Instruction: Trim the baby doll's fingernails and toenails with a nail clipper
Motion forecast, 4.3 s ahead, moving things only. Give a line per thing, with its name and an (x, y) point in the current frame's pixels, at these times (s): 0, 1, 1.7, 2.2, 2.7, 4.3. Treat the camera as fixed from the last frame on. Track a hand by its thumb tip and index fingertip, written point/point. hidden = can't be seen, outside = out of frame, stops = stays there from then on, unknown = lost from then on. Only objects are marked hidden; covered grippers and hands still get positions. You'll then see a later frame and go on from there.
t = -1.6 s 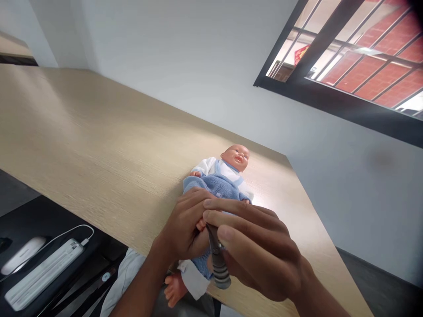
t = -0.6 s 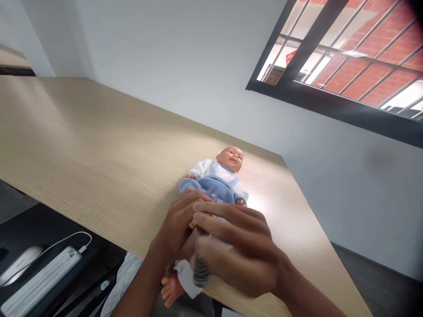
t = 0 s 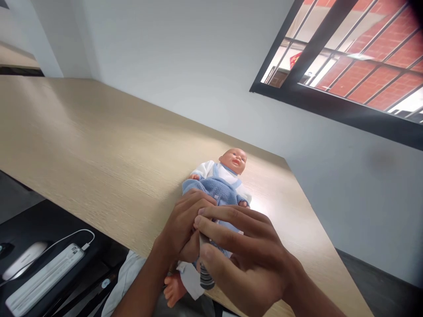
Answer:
metal nail clipper: (205, 260) (206, 262) (196, 253) (187, 254) (232, 232) (223, 159)
baby doll in blue overalls: (217, 193) (217, 193) hidden hidden (218, 196) (220, 172)
right hand: (213, 235)/(197, 231) (205, 248)/(193, 244) (206, 244)/(192, 237) (194, 253)/(188, 237) (229, 222)/(223, 209) (222, 164)/(226, 157)

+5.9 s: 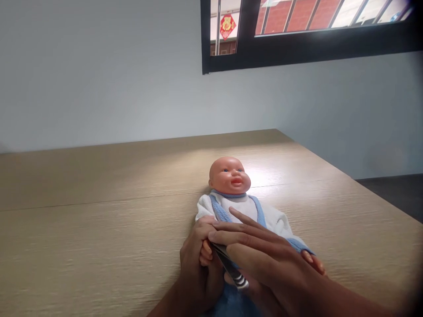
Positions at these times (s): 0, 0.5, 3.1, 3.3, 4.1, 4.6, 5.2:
metal nail clipper: (230, 266) (228, 268) (232, 287) (232, 288) (229, 290) (235, 259) (225, 295)
baby doll in blue overalls: (243, 247) (243, 250) (227, 272) (227, 274) (235, 286) outside (259, 316)
left hand: (220, 253)/(227, 240) (219, 250)/(226, 240) (218, 253)/(223, 245) (217, 252)/(224, 243) (218, 253)/(223, 240) (208, 261)/(205, 263) (205, 261)/(204, 262)

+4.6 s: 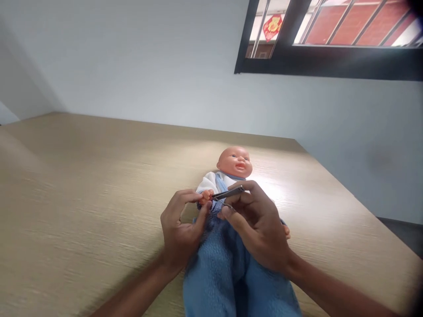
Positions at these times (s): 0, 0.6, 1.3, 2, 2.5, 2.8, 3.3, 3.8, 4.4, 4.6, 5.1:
metal nail clipper: (227, 195) (215, 215) (210, 211) (210, 209) (208, 213) (209, 216) (211, 212) (209, 213) (232, 225) (308, 188) (335, 243)
baby doll in blue overalls: (231, 229) (233, 229) (233, 235) (233, 235) (234, 234) (235, 234) (235, 235) (235, 236) (240, 234) (239, 230) (249, 221)
left hand: (207, 203)/(205, 200) (205, 203)/(204, 200) (204, 202)/(204, 199) (203, 203)/(202, 200) (203, 204)/(202, 200) (203, 205)/(199, 202) (200, 204)/(200, 205) (200, 205)/(200, 206) (204, 209)/(203, 196) (208, 217)/(202, 222) (280, 233)/(287, 240)
right hand: (224, 206)/(230, 196) (220, 220)/(215, 213) (224, 223)/(212, 222) (225, 222)/(213, 223) (218, 223)/(206, 224) (220, 222)/(211, 227) (225, 217)/(214, 220) (221, 222)/(211, 225) (237, 223)/(231, 214) (302, 211)/(306, 195) (325, 261)/(327, 229)

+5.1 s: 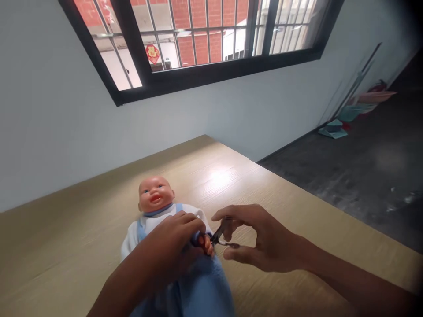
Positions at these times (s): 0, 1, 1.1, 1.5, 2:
metal nail clipper: (220, 234) (214, 229) (215, 226) (206, 227) (194, 232)
baby doll in blue overalls: (171, 260) (171, 259) (171, 259) (165, 256) (164, 248)
left hand: (200, 245)/(207, 247) (205, 245)/(204, 248) (205, 244)/(203, 250) (200, 231)/(198, 236) (200, 232)/(202, 241)
right hand: (219, 259)/(212, 226) (211, 240)/(210, 212) (211, 239)/(210, 211) (204, 245)/(206, 212) (195, 248)/(186, 215)

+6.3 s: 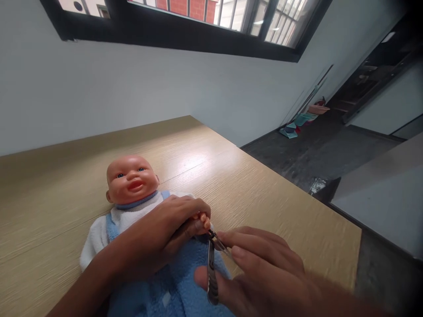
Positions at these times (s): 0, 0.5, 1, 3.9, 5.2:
metal nail clipper: hidden hidden (205, 249) hidden (215, 251)
left hand: (208, 219)/(213, 228) (207, 219)/(211, 228) (206, 220)/(212, 229) (208, 233)/(215, 228) (209, 230)/(215, 231)

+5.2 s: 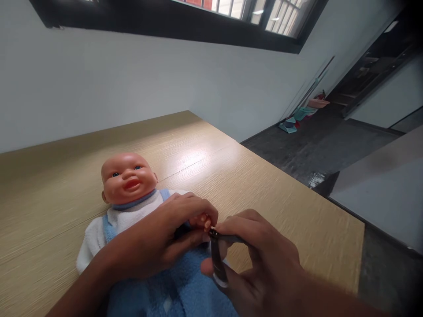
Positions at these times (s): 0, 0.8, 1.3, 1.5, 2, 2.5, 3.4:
metal nail clipper: (218, 255) (249, 212) hidden hidden hidden hidden hidden
baby doll in blue overalls: (157, 273) outside (162, 316) outside outside outside outside
right hand: (206, 250)/(212, 237) (229, 232)/(236, 201) unknown

